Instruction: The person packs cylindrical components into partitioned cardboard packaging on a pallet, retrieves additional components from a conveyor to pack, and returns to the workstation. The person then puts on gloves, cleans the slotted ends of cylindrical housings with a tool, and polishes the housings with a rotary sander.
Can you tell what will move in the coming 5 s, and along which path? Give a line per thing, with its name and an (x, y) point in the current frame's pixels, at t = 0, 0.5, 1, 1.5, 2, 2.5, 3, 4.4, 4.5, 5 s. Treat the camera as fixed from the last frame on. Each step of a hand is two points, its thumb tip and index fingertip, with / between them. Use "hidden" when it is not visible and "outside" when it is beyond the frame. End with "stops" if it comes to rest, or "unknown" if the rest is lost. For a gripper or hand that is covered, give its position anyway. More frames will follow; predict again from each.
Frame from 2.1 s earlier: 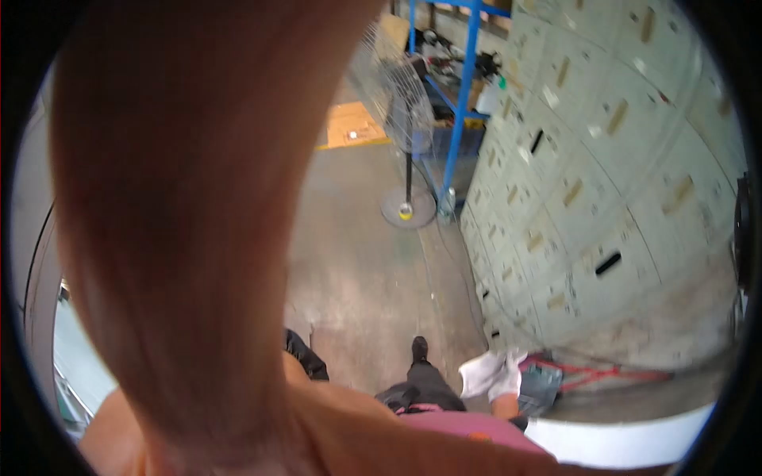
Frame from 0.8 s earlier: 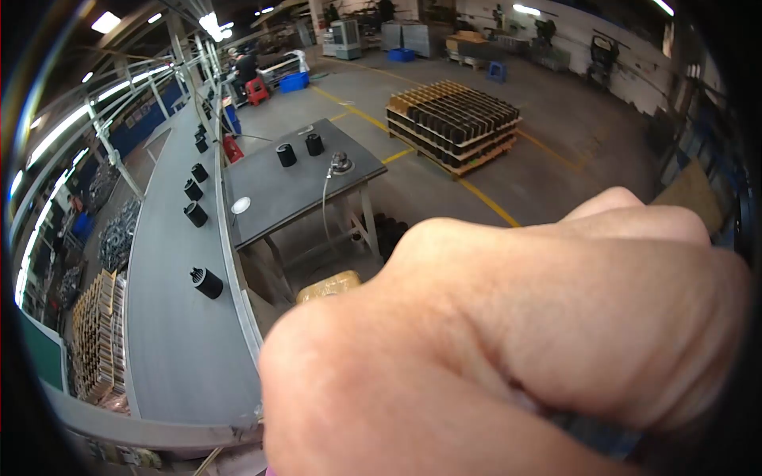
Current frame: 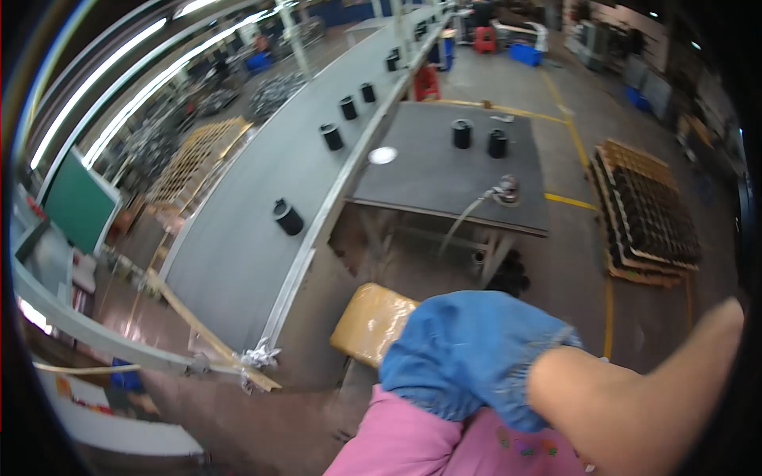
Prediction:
right hand: (617, 383)/(613, 372) (574, 268)/(578, 269) (495, 175)/(494, 175) (482, 160)/(485, 163) (440, 155)/(445, 152) (456, 185)/(458, 174) (481, 190)/(489, 196) (456, 204)/(458, 203) (456, 207)/(459, 206) (446, 181)/(447, 180)

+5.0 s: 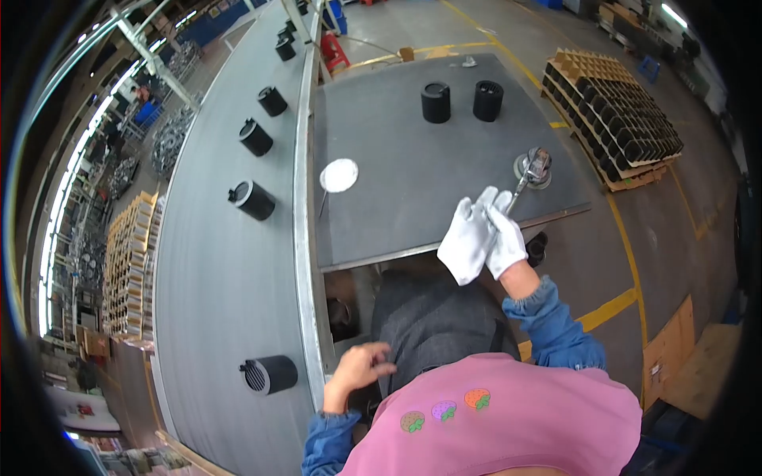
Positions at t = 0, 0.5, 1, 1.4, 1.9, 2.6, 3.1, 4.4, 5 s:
black cylindrical slotted housing: (270, 375) (270, 375) (270, 375) (270, 375) (270, 375) (270, 375) (270, 375) (374, 308) (412, 304)
left hand: (393, 369)/(389, 351) (387, 302)/(384, 291) (381, 306)/(373, 302) (394, 315)/(394, 309) (318, 307)/(327, 277) (346, 278)/(322, 252) (272, 302)/(268, 278) (369, 313)/(369, 289) (432, 315)/(418, 276)
right hand: (488, 209)/(484, 202) (413, 251)/(409, 246) (386, 304)/(384, 297) (382, 301)/(381, 300) (354, 356)/(354, 354) (364, 306)/(353, 291) (341, 369)/(326, 371) (410, 317)/(394, 293) (450, 310)/(437, 291)

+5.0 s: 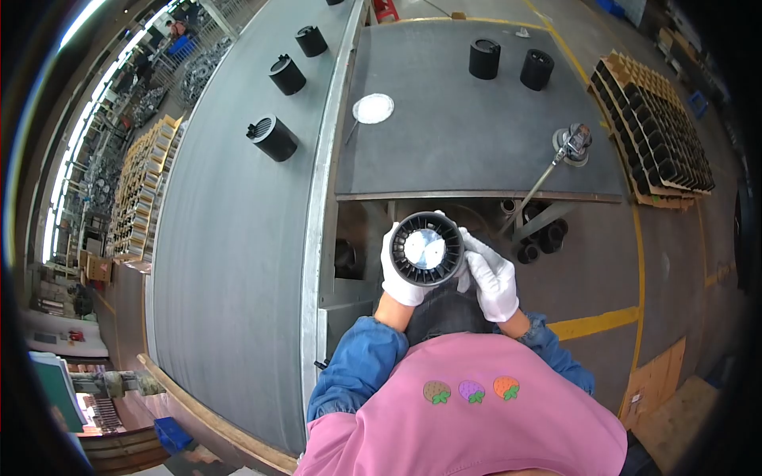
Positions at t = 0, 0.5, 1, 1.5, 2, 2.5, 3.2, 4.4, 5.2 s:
black cylindrical slotted housing: (426, 249) (422, 252) (421, 251) (423, 249) (414, 248) (411, 245) (389, 244) (390, 245) (396, 235)
left hand: (448, 261)/(440, 216) (419, 235)/(441, 218) (389, 229)/(424, 214) (400, 231)/(395, 201) (396, 266)/(392, 210) (385, 262)/(394, 216) (367, 257)/(408, 221) (357, 254)/(403, 214) (357, 246)/(397, 214)
right hand: (470, 256)/(459, 234) (469, 256)/(458, 235) (473, 250)/(462, 234) (455, 248)/(445, 250) (464, 247)/(449, 245) (443, 276)/(439, 252) (444, 254)/(430, 247) (452, 227)/(426, 235) (419, 263)/(412, 256)

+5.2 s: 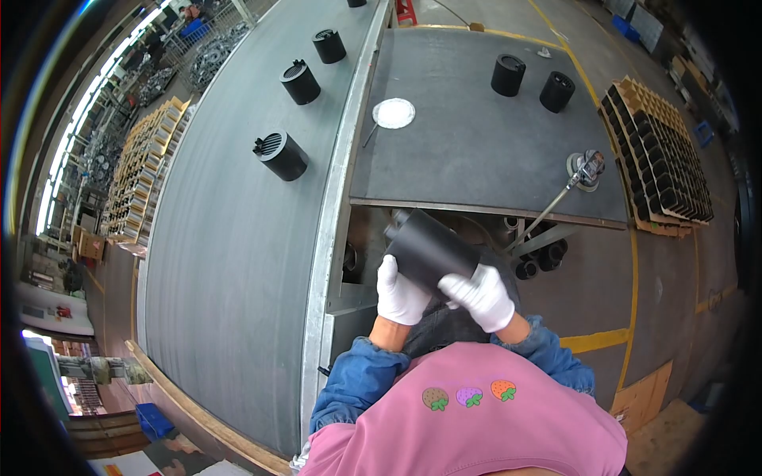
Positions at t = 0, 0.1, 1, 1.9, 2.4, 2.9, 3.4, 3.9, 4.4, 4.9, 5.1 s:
black cylindrical slotted housing: (432, 252) (429, 253) (434, 251) (431, 249) (427, 255) (447, 266) (440, 257) (437, 275) (438, 269) (423, 246) (442, 228)
left hand: (385, 258)/(422, 227) (382, 256)/(418, 227) (385, 255)/(419, 231) (397, 253)/(421, 232) (454, 287)/(406, 225) (464, 305)/(434, 235) (462, 296)/(418, 224) (393, 255)/(440, 246) (396, 254)/(441, 244) (432, 250)/(396, 215) (460, 237)/(429, 196)
right hand: (444, 279)/(436, 271) (425, 299)/(426, 276) (429, 294)/(429, 270) (432, 291)/(428, 268) (468, 244)/(445, 263) (478, 257)/(450, 268) (485, 259)/(466, 269) (490, 279)/(474, 258) (486, 274)/(473, 255) (467, 255)/(475, 216) (440, 256)/(442, 189)

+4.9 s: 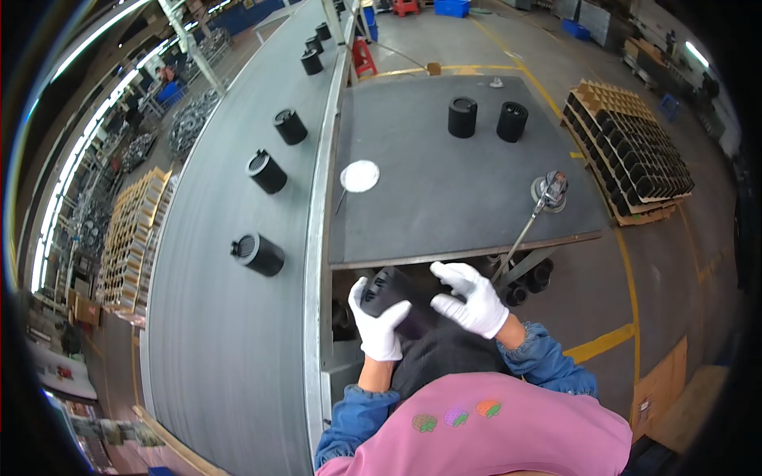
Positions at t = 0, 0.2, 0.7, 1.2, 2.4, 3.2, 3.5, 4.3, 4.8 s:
black cylindrical slotted housing: (398, 302) (411, 285) (471, 171) (493, 134) stops
black cylindrical slotted housing: (258, 255) (258, 255) (258, 255) (264, 253) (257, 258) (405, 261) (419, 299) stops
black cylindrical slotted housing: (462, 117) (462, 117) (462, 117) (462, 117) (475, 99) (482, 110) stops
left hand: (404, 306)/(368, 279) (428, 289)/(394, 259) (334, 238)/(308, 210) (266, 240)/(242, 231) (260, 246)/(234, 243) (376, 251)/(401, 241) (439, 310)/(430, 272) (433, 311)/(430, 279) (438, 313)/(429, 278)
right hand: (435, 305)/(437, 270) (411, 310)/(403, 251) (469, 172)/(480, 146) (483, 125)/(493, 108) (463, 105)/(469, 96) (439, 272)/(433, 244) (456, 305)/(449, 285) (456, 310)/(451, 291) (456, 310)/(452, 291)

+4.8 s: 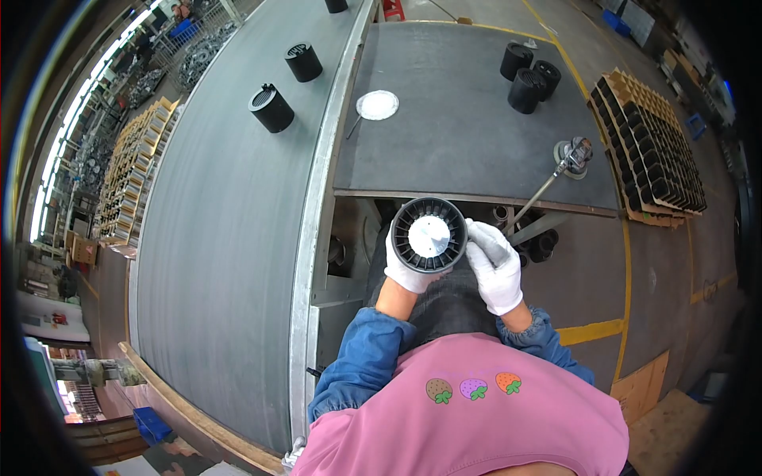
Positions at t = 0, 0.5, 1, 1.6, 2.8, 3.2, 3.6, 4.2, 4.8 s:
black cylindrical slotted housing: (429, 234) (442, 237) (444, 237) (449, 219) (436, 231) (440, 226) (443, 224) (442, 231) (436, 231)
left hand: (446, 254)/(440, 214) (415, 214)/(443, 213) (405, 203)/(430, 201) (383, 199)/(420, 187) (367, 216)/(417, 188) (370, 214)/(422, 194) (428, 226)/(433, 205) (407, 234)/(441, 202) (395, 226)/(430, 198)
right hand: (469, 250)/(468, 226) (466, 235)/(472, 218) (499, 222)/(488, 234) (487, 214)/(473, 213) (478, 230)/(445, 230) (460, 249)/(444, 245) (433, 262)/(438, 232) (454, 263)/(450, 233) (452, 249)/(443, 231)

